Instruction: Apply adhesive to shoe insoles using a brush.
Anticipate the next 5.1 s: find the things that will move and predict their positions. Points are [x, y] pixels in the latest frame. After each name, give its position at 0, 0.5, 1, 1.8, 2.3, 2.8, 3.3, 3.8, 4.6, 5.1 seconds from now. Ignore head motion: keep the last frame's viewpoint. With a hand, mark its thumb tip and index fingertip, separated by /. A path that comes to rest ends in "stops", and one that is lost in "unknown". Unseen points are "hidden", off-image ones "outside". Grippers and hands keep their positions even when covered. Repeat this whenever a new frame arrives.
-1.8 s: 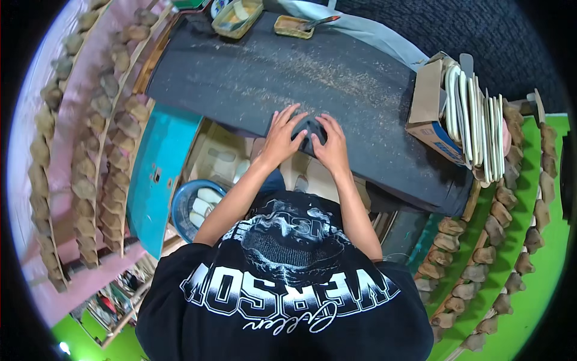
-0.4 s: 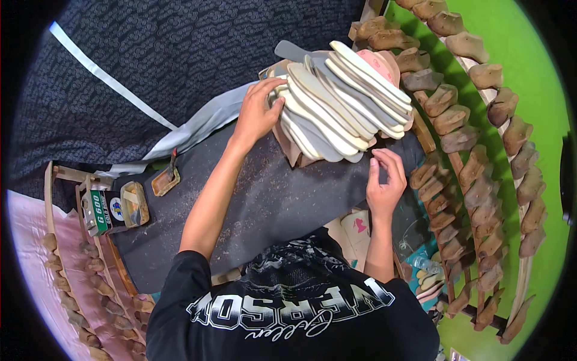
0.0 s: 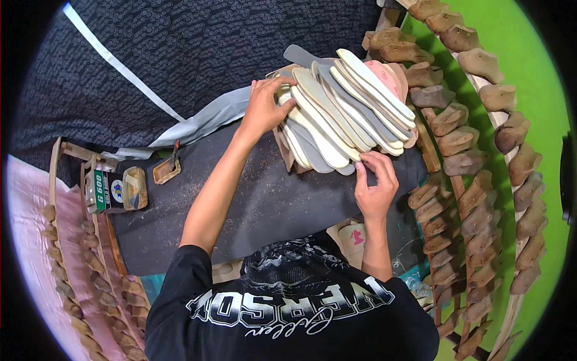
tan and cream shoe insole: [325, 117] [321, 108] [238, 181] [209, 213] [210, 214] [208, 214] [206, 215] [203, 217] stops
left hand: [290, 99]/[293, 83] [287, 69]/[284, 53] [217, 181]/[207, 172] [190, 223]/[189, 218] [192, 222]/[191, 217] [187, 221]/[187, 216] [189, 225]/[186, 217] [180, 220]/[182, 219] [185, 224]/[182, 219] [171, 184]/[159, 173]
right hand: [359, 165]/[362, 156] [354, 159]/[362, 148] [271, 190]/[283, 171] [235, 200]/[237, 197] [231, 205]/[236, 200] [243, 197]/[240, 198] [235, 208]/[239, 198] [237, 199]/[238, 197] [237, 193]/[238, 192] [191, 159]/[197, 155]

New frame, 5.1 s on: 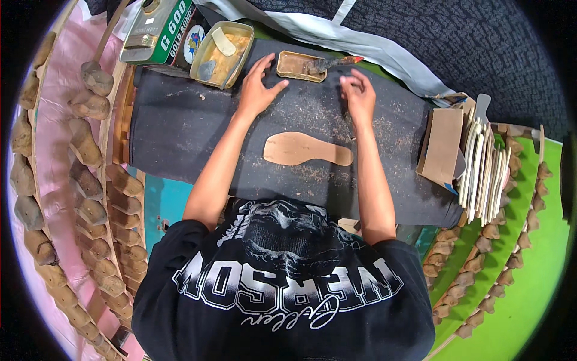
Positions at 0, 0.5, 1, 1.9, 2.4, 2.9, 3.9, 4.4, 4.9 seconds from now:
tan and cream shoe insole: [307, 149] [307, 149] [309, 148] [309, 151] [308, 152] [310, 152] [310, 151] [320, 151] [324, 150]
red-tipped glue brush: [336, 62] [319, 55] [350, 145] [358, 145] [367, 150] [381, 160] [358, 156] [382, 155] [356, 150]
left hand: [285, 81]/[276, 55] [291, 76]/[280, 52] [286, 164]/[283, 126] [283, 168]/[279, 136] [284, 168]/[279, 136] [283, 167]/[278, 136] [281, 169]/[277, 134] [290, 167]/[289, 134] [297, 167]/[295, 135]
right hand: [340, 77]/[344, 76] [316, 57]/[321, 51] [348, 143]/[351, 140] [350, 145]/[361, 139] [359, 147]/[370, 146] [371, 155]/[382, 156] [352, 155]/[364, 150] [373, 155]/[382, 152] [346, 148]/[358, 144]

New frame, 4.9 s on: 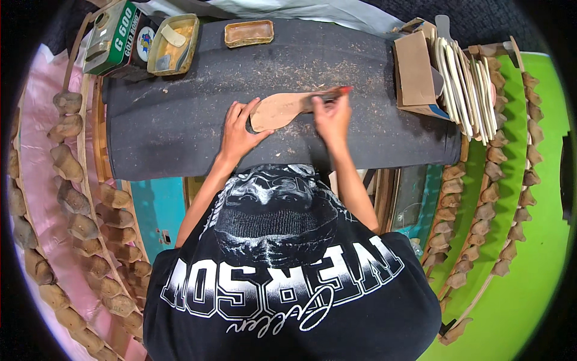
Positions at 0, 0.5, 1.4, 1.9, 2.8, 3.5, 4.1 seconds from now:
tan and cream shoe insole: [292, 104] [290, 100] [290, 106] [293, 105] [295, 106] [290, 108] [304, 102]
red-tipped glue brush: [325, 97] [288, 109] [310, 89] [311, 61] [293, 24] [306, 81] [257, 110]
left hand: [271, 131]/[259, 99] [272, 130]/[259, 97] [271, 132]/[258, 94] [274, 133]/[258, 93] [258, 129]/[244, 104] [262, 137]/[253, 115] [260, 135]/[252, 116]
right hand: [315, 98]/[326, 91] [280, 113]/[287, 106] [310, 90]/[313, 80] [300, 60]/[309, 52] [279, 29]/[289, 21] [295, 85]/[303, 77] [264, 109]/[258, 102]

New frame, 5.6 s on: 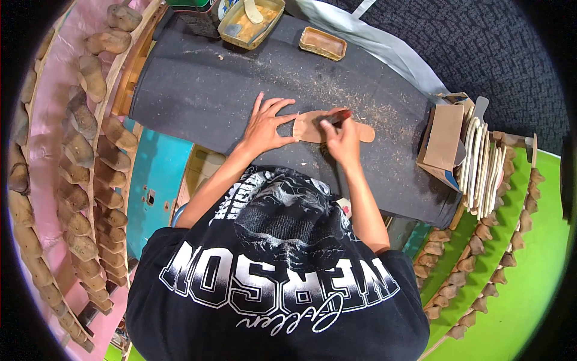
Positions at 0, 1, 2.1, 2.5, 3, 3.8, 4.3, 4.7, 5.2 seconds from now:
tan and cream shoe insole: [321, 127] [333, 122] [335, 119] [337, 119] [333, 111] [322, 139] [321, 139] [327, 136] [328, 132]
red-tipped glue brush: [333, 119] [351, 82] [300, 148] [307, 147] [342, 126] [377, 138] [382, 142] [380, 142] [343, 133]
left hand: [295, 141]/[297, 117] [299, 146]/[300, 120] [291, 133]/[297, 117] [291, 132]/[299, 117] [307, 143]/[305, 107] [284, 158]/[294, 125] [285, 157]/[294, 126] [291, 156]/[299, 120] [301, 152]/[304, 110]
right hand: [324, 121]/[328, 116] [341, 81]/[349, 77] [302, 149]/[301, 144] [305, 146]/[309, 138] [331, 128]/[338, 121] [367, 137]/[373, 135] [376, 140]/[383, 137] [371, 138]/[377, 136] [338, 132]/[344, 127]

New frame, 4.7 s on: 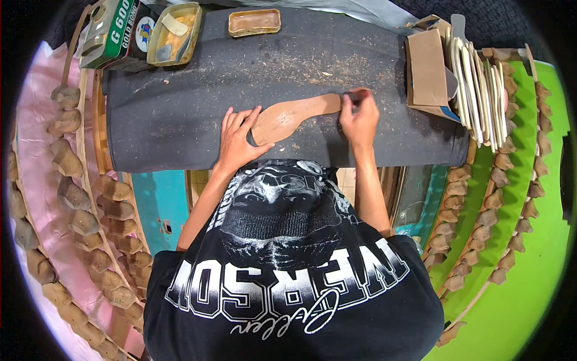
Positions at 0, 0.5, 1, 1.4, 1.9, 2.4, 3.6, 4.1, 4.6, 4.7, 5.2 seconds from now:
red-tipped glue brush: [354, 97] [307, 104] [256, 133] [253, 134] [280, 115] [331, 99] [292, 118] [293, 112] [277, 121] [277, 120] [265, 130]
left hand: [270, 146]/[261, 108] [276, 138]/[260, 97] [268, 133]/[258, 95] [275, 133]/[257, 93] [277, 136]/[257, 92] [277, 138]/[255, 93] [274, 138]/[255, 94] [275, 139]/[257, 96] stops
right hand: [344, 97]/[349, 93] [304, 104]/[307, 98] [265, 132]/[261, 126] [262, 124]/[259, 117] [280, 124]/[282, 117] [317, 103]/[320, 98] [290, 122]/[294, 115] [297, 116]/[300, 108] [289, 125]/[284, 113] [280, 124]/[283, 114] [268, 134]/[272, 124]

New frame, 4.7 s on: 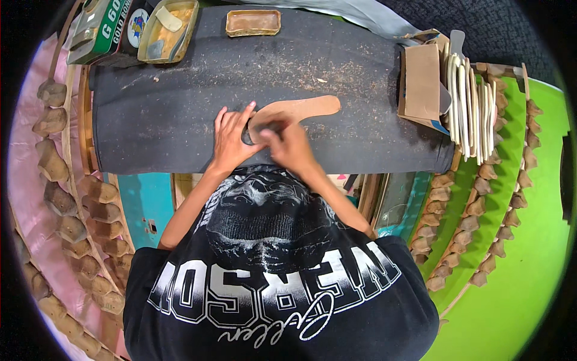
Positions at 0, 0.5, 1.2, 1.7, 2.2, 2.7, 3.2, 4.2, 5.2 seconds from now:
tan and cream shoe insole: [295, 109] [295, 110] [294, 114] [294, 114] [294, 114] [292, 113] [293, 118] [262, 221] [218, 240]
red-tipped glue brush: [272, 127] [259, 137] [311, 22] [286, 18] [283, 16] [283, 16] [283, 16] [283, 16] hidden
left hand: [266, 143]/[254, 101] [267, 143]/[255, 101] [252, 63]/[229, 30] [248, 59]/[227, 29] [261, 104]/[245, 74] [259, 145]/[247, 111] [257, 152]/[232, 133] [256, 245]/[249, 242] [205, 240]/[200, 232]
right hand: [273, 130]/[276, 119] [260, 139]/[265, 129] [311, 23]/[312, 20] [283, 16]/[287, 19] [308, 52]/[313, 42] [330, 116]/[333, 93] [344, 114]/[345, 103] [281, 179]/[271, 170] [244, 239]/[244, 235]

